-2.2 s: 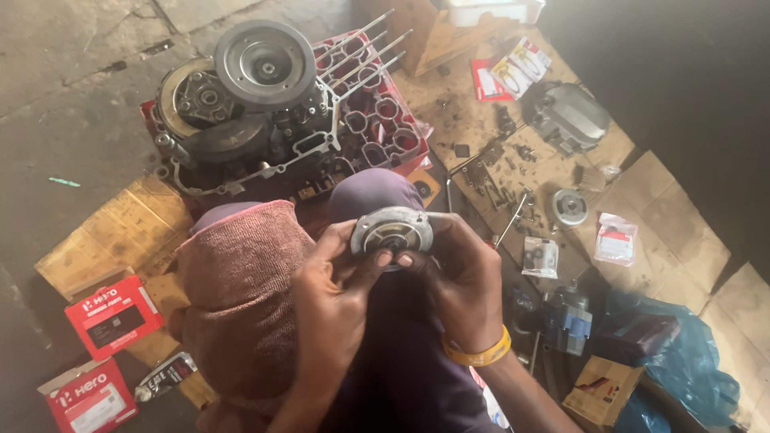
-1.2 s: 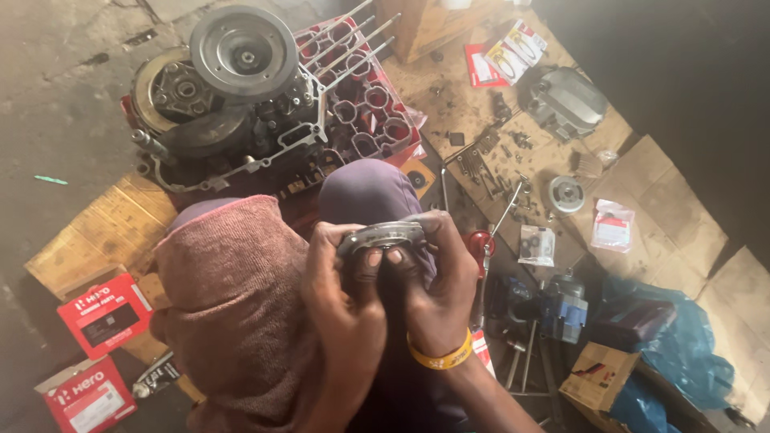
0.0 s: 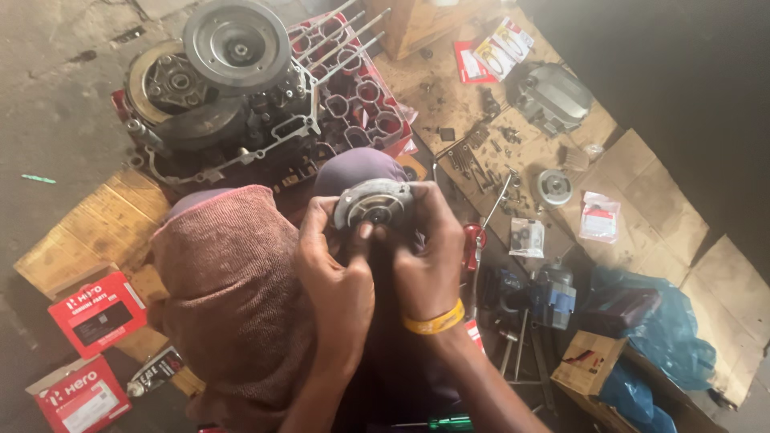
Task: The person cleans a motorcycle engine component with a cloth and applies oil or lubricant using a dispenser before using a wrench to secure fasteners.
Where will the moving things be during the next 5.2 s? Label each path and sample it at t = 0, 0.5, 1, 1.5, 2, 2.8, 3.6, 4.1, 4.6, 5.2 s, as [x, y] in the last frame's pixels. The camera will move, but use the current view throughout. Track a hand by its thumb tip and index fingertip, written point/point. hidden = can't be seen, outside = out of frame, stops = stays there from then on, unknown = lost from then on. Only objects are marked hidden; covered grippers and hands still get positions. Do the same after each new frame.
round silver metal engine cover: [374, 208] [368, 209] [391, 210] [413, 205] [408, 234] [341, 311] [439, 304] [360, 291] outside [265, 357]
reddish-brown cloth: [231, 295] [231, 295] [231, 295] [231, 295] [233, 302] [284, 272] [268, 421] outside outside [365, 318]
left hand: [365, 231]/[358, 214] [362, 227]/[358, 207] [398, 227]/[382, 215] [378, 259]/[320, 196] [256, 316]/[232, 286] [264, 222]/[291, 234] [369, 261]/[335, 227] outside/[243, 346] outside/[49, 420] [225, 354]/[229, 316]
right hand: [385, 231]/[396, 206] [382, 228]/[391, 188] [379, 220]/[396, 206] [393, 213]/[405, 184] [490, 195]/[394, 139] [386, 268]/[308, 273] [471, 262]/[395, 245] [383, 233]/[354, 264] outside [382, 302]/[347, 264]

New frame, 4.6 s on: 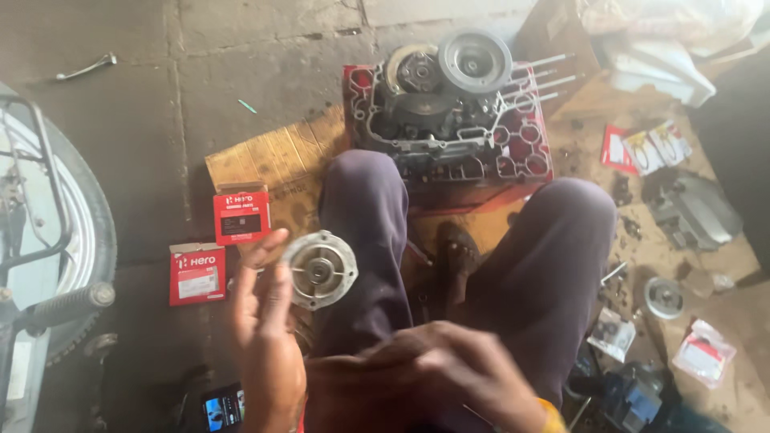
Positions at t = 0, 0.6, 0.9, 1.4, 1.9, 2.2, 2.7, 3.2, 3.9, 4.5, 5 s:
round silver metal engine cover: [319, 269] [425, 267] [450, 259] [489, 235] [418, 271] [419, 270] [409, 244] [403, 259] [404, 256] [406, 253] [398, 240]
reddish-brown cloth: [379, 385] [576, 242] [626, 238] [524, 254] [442, 276] [440, 269] [433, 241] [427, 252] [430, 255] [430, 255] [426, 241]
left hand: [283, 269]/[282, 235] [402, 249]/[412, 225] [431, 241]/[440, 217] [485, 245]/[487, 224] [434, 281]/[426, 273] [439, 272]/[427, 273] [423, 249]/[413, 239] [425, 252]/[417, 249] [416, 253]/[394, 245] [421, 253]/[408, 245] [401, 252]/[375, 240]
right hand: [418, 354]/[411, 338] [563, 251]/[554, 209] [680, 252]/[639, 193] [489, 264]/[499, 233] [419, 284]/[433, 255] [424, 278]/[434, 253] [417, 255]/[425, 232] [416, 258]/[426, 232] [410, 266]/[413, 251] [414, 269]/[417, 253] [412, 244]/[420, 223]

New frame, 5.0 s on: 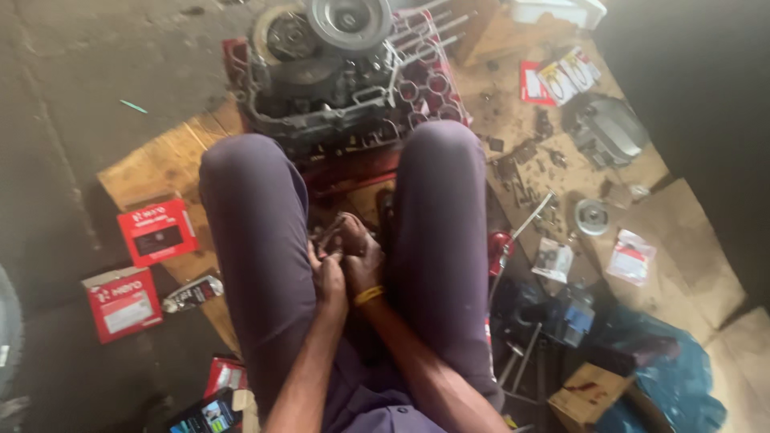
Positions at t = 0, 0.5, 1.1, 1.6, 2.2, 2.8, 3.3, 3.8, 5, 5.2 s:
round silver metal engine cover: [330, 235] [332, 232] [324, 230] [334, 243] [331, 245] [331, 229] [323, 235] [338, 237] [319, 252] [327, 247]
reddish-brown cloth: [351, 235] [354, 228] [348, 227] [360, 242] [356, 244] [356, 225] [348, 227] [362, 232] [354, 271] [369, 276]
left hand: [337, 246]/[310, 238] [338, 229]/[321, 223] [331, 226]/[325, 221] [343, 246]/[317, 238] [339, 247]/[329, 239] [342, 235]/[331, 227] [330, 237]/[315, 227] [339, 236]/[326, 233] [303, 255]/[345, 235] [314, 276]/[345, 247]
right hand: [340, 239]/[345, 214] [341, 242]/[347, 226] [330, 235]/[333, 219] [349, 257]/[352, 227] [344, 261]/[350, 223] [345, 237]/[352, 206] [342, 251]/[345, 222] [352, 241]/[351, 230] [379, 248]/[355, 225] [404, 227]/[378, 217]

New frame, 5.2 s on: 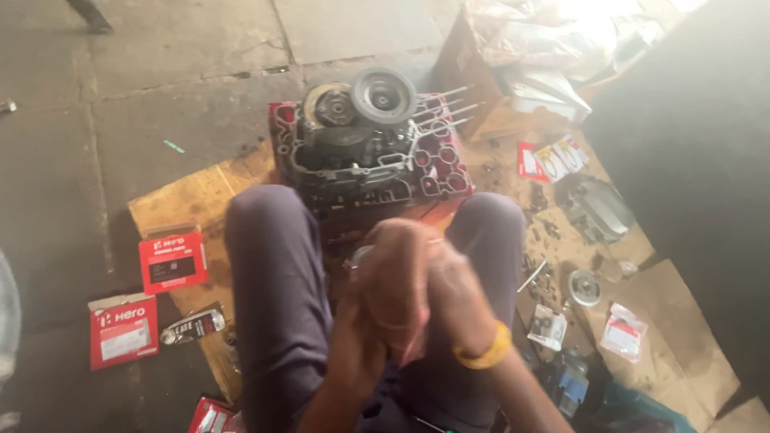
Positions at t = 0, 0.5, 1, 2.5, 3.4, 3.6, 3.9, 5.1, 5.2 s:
round silver metal engine cover: [360, 261] [371, 260] [389, 254] [463, 266] [458, 261] [451, 261] [459, 274] [485, 274] [479, 276]
reddish-brown cloth: [397, 286] [502, 278] [501, 308] [499, 342] [484, 365] [502, 371] stops
left hand: [347, 284]/[374, 263] [337, 257]/[361, 252] [362, 247]/[365, 209] [417, 267]/[432, 235] [422, 260]/[430, 231] [412, 254]/[425, 225] [431, 252]/[422, 209] [464, 241]/[476, 207] [459, 248]/[472, 220]
right hand: [432, 246]/[408, 237] [545, 241]/[507, 217] [544, 284]/[506, 263] [461, 368]/[472, 297] [533, 348]/[466, 297] [556, 350]/[506, 335] [566, 325]/[524, 320] [565, 332]/[515, 339] [563, 326]/[513, 336]

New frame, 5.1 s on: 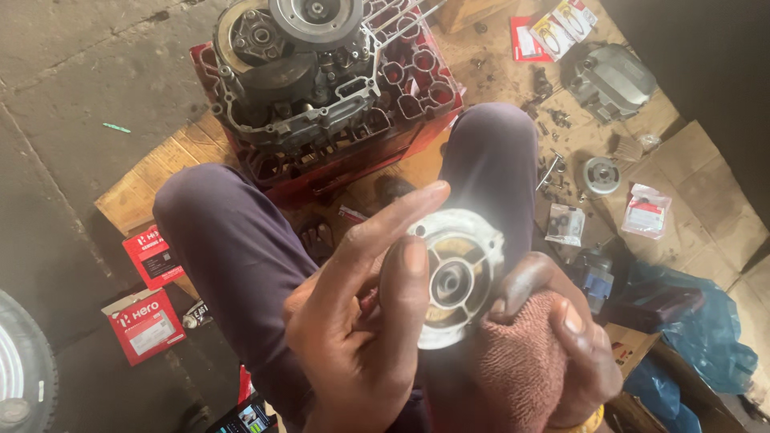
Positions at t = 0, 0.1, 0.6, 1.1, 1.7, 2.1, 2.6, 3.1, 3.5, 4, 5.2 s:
round silver metal engine cover: [449, 280] [444, 278] [437, 277] [452, 238] [349, 300] [352, 293] [357, 293] [358, 298] [360, 290] [376, 262] [416, 326]
reddish-brown cloth: [511, 367] [507, 361] [498, 341] [477, 259] [380, 297] [384, 291] [386, 290] [385, 294] [388, 290] [423, 273] [461, 304]
left hand: [414, 235]/[423, 178] [411, 241]/[424, 195] [402, 240]/[416, 193] [425, 266]/[406, 203] [372, 295]/[360, 279] [365, 287]/[363, 276] [373, 295]/[361, 279] [377, 297]/[365, 285] [368, 294]/[360, 280] [321, 269]/[360, 208] [369, 357]/[397, 214]
right hand: [578, 309]/[515, 318] [576, 299]/[512, 312] [584, 268]/[528, 286] [546, 269]/[472, 208] [345, 304]/[347, 297] [349, 297]/[359, 284] [360, 300]/[356, 289] [370, 304]/[367, 294] [364, 299]/[360, 289] [451, 220]/[398, 209] [517, 244]/[432, 228]

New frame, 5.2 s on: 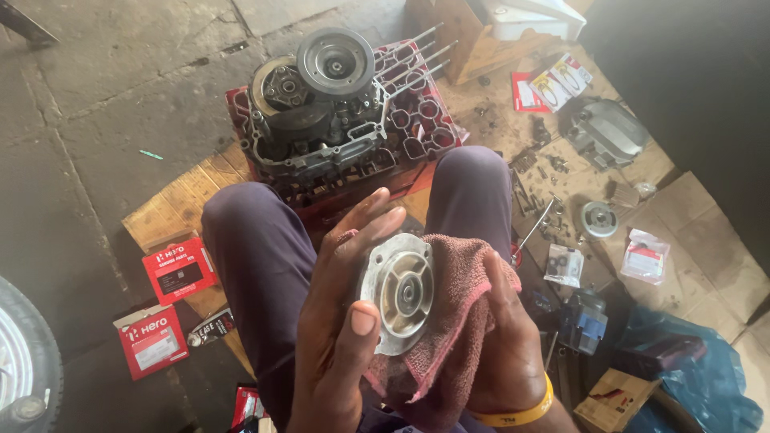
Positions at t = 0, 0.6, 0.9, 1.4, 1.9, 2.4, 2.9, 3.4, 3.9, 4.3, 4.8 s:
round silver metal engine cover: [401, 293] [439, 303] [446, 254] [389, 234] [413, 246] [482, 217] [439, 202] [461, 205] [475, 187] [475, 207] [469, 206]
reddish-brown cloth: [455, 319] [468, 294] [463, 260] [503, 177] [551, 216] [474, 257] [456, 280] stops
metal T-handle socket wrench: [553, 371] [553, 371] [553, 371] [553, 371] [553, 371] [553, 371] [553, 371] [578, 386] [597, 398] [515, 286] [499, 280]
left hand: [364, 301]/[392, 218] [479, 366]/[448, 237] [466, 290]/[433, 216] [420, 279]/[355, 162] [425, 277]/[394, 216] [494, 258]/[473, 165] [439, 245]/[435, 171] [458, 237]/[469, 171] [490, 236]/[475, 144] [477, 245]/[483, 175] [476, 244]/[473, 168]
right hand: [498, 260]/[427, 245] [479, 249]/[444, 315] [504, 218]/[475, 232] [629, 122]/[620, 109] [648, 177]/[613, 201] [498, 188]/[500, 189] [511, 361]/[514, 354] [536, 363]/[553, 357] outside [555, 379]/[560, 346] [532, 347]/[535, 316]

